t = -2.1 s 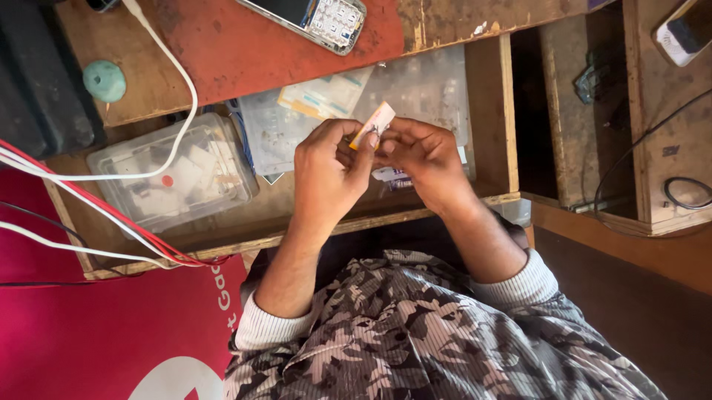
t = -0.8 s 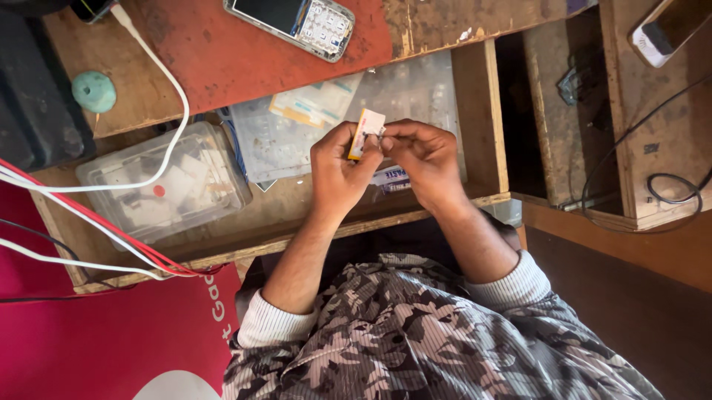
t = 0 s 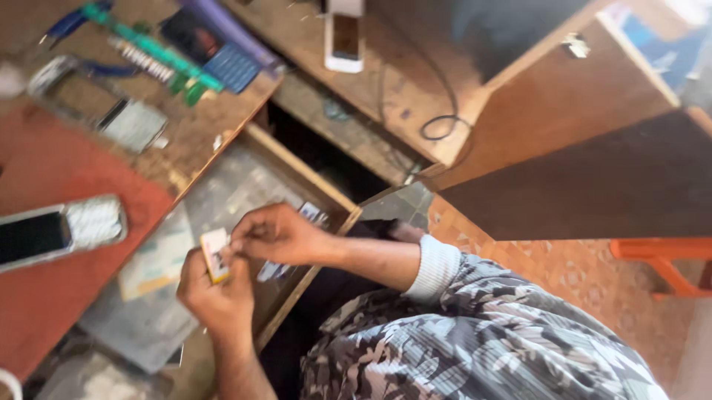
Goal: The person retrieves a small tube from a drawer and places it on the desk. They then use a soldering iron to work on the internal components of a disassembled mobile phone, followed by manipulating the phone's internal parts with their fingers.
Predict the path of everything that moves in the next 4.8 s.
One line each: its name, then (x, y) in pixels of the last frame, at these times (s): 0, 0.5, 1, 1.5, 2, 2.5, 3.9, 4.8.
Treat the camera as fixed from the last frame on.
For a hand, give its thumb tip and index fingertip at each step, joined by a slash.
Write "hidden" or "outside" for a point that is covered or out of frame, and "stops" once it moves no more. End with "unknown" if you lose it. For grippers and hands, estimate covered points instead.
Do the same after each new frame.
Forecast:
small white and yellow packet: (216, 254) (228, 256) (213, 251) (175, 272) (192, 263) (216, 264) (281, 232) hidden
flat translucent plastic organizer box: (195, 250) (195, 250) (195, 250) (195, 250) (195, 250) (195, 250) (174, 246) (167, 242)
left hand: (229, 249)/(223, 254) (233, 250)/(229, 255) (215, 243)/(219, 242) (166, 269)/(171, 255) (200, 265)/(186, 241) (235, 275)/(203, 244) (181, 331)/(172, 319) (167, 329)/(163, 329)
right hand: (243, 246)/(234, 244) (240, 257)/(252, 250) (235, 244)/(229, 240) (214, 148)/(203, 149) (221, 204)/(204, 189) (231, 255)/(220, 242) (287, 211)/(279, 210) (261, 205)/(249, 192)

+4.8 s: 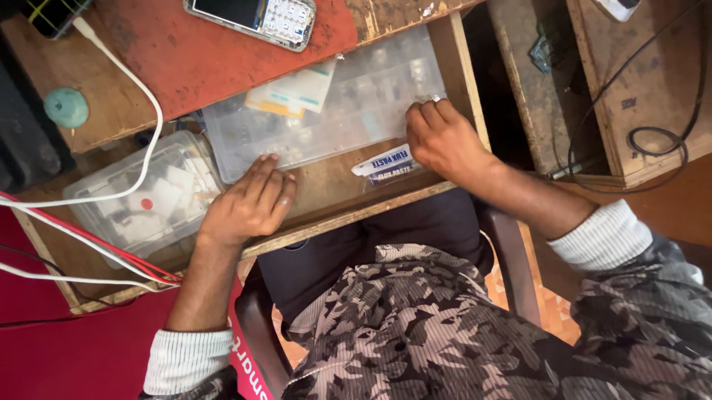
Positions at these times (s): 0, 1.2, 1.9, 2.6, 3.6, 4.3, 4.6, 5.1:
flat translucent plastic organizer box: (327, 107) (318, 110) (323, 107) (325, 126) hidden hidden hidden hidden
left hand: (284, 177)/(283, 175) (272, 174)/(264, 171) (271, 173)/(271, 164) (260, 290)/(248, 297) (217, 196)/(188, 191) (227, 254)/(213, 263) (217, 260)/(202, 272) (366, 205)/(326, 122)
right hand: (422, 135)/(423, 115) (415, 157)/(412, 147) (402, 130)/(397, 119) (443, 221)/(468, 217) (450, 128)/(465, 108) (495, 173)/(499, 179) (489, 173)/(497, 185) (356, 137)/(353, 108)

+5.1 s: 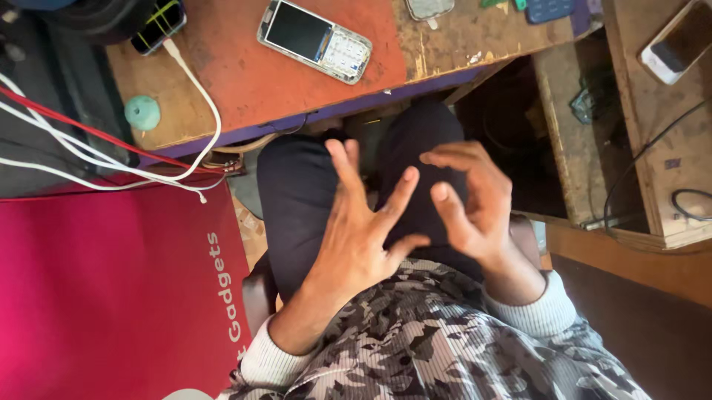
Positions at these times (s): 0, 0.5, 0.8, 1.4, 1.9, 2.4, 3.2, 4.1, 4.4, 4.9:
disassembled silver keypad phone: (315, 41) (315, 41) (315, 41) (315, 41) (332, 61) (323, 55) (323, 55) (313, 55) (317, 54) (321, 55)
tiny phone component with wire leads: hidden hidden hidden hidden hidden hidden (378, 144) (347, 107) stops
left hand: (427, 239)/(416, 170) (388, 211)/(393, 196) (395, 206)/(417, 186) (359, 158)/(325, 138) (382, 103)/(344, 61) (352, 138)/(319, 121) (373, 147)/(365, 141) (343, 111)/(336, 107) (336, 117)/(336, 104) (338, 116)/(333, 108)
right hand: (436, 184)/(435, 156) (398, 214)/(394, 209) (454, 172)/(399, 174) (536, 6)/outside (541, 68)/(536, 55) (500, 73)/(509, 70) (387, 140)/(387, 138) (373, 89)/(371, 70) (373, 93)/(374, 75) (372, 99)/(376, 82)

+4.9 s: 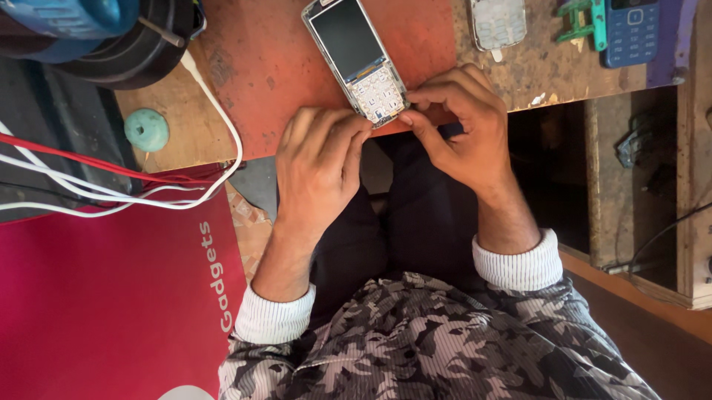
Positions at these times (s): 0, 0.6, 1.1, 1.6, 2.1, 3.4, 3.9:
disassembled silver keypad phone: (355, 60) (358, 58) (360, 56) (359, 54) (359, 54) (360, 59) (362, 47)
tiny phone component with wire leads: (372, 126) (374, 125) (376, 123) (379, 123) (383, 123) (379, 130) (386, 128)
left hand: (364, 130)/(361, 123) (366, 126)/(364, 124) (370, 128)/(365, 123) (368, 129)/(361, 122) (376, 136)/(369, 117) (375, 131)/(368, 130) (380, 135)/(381, 131)
right hand: (401, 113)/(409, 96) (410, 107)/(411, 95) (412, 106)/(413, 94) (421, 110)/(422, 99) (395, 128)/(398, 125) (390, 145)/(391, 128) (391, 136)/(394, 128)

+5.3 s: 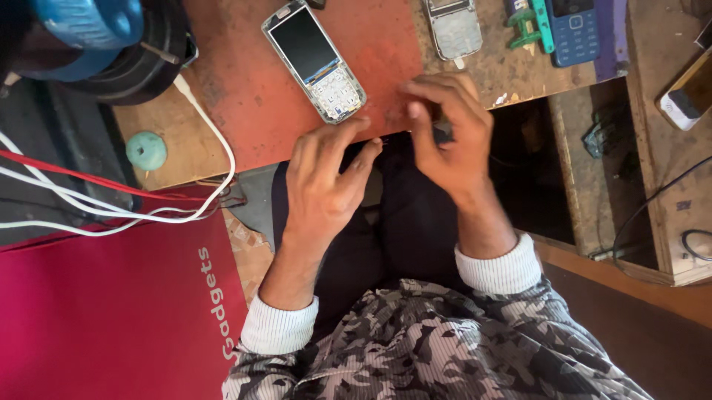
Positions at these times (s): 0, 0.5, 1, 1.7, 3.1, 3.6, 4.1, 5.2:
white squeeze bottle with red nozzle: hidden hidden (456, 19) (448, 134) hidden hidden hidden hidden
green toothbrush: (543, 24) hidden hidden hidden hidden hidden hidden (422, 173)
tiny phone component with wire leads: (377, 141) (390, 139) (396, 138) hidden (400, 140) (399, 138) (394, 140) hidden
left hand: (370, 147)/(372, 141) (383, 150)/(387, 140) (380, 155)/(392, 136) (386, 150)/(385, 147) (390, 147)/(397, 139) (392, 143)/(397, 137) (380, 147)/(387, 138) (370, 153)/(372, 143)

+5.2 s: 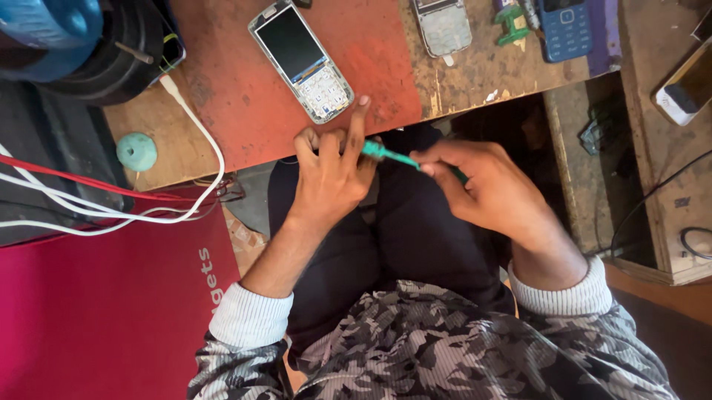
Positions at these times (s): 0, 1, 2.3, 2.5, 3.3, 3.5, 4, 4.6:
green toothbrush: (412, 162) (408, 177) (420, 184) (418, 204) (474, 23) stops
tiny phone component with wire leads: hidden (407, 200) hidden hidden (364, 139) (359, 141) (335, 135) (318, 120)
left hand: (361, 146)/(363, 136) (399, 210)/(404, 192) (394, 170)/(384, 156) (393, 171)/(389, 160) (361, 141)/(351, 139) (358, 144)/(347, 144) (336, 140)/(325, 134) (321, 125)/(312, 120)
right hand: (427, 169)/(416, 157) (433, 175)/(416, 168) (450, 194)/(433, 182) (443, 210)/(429, 199) (435, 82)/(428, 71) (386, 132)/(377, 125) (342, 131)/(341, 131) (358, 94)/(353, 88)

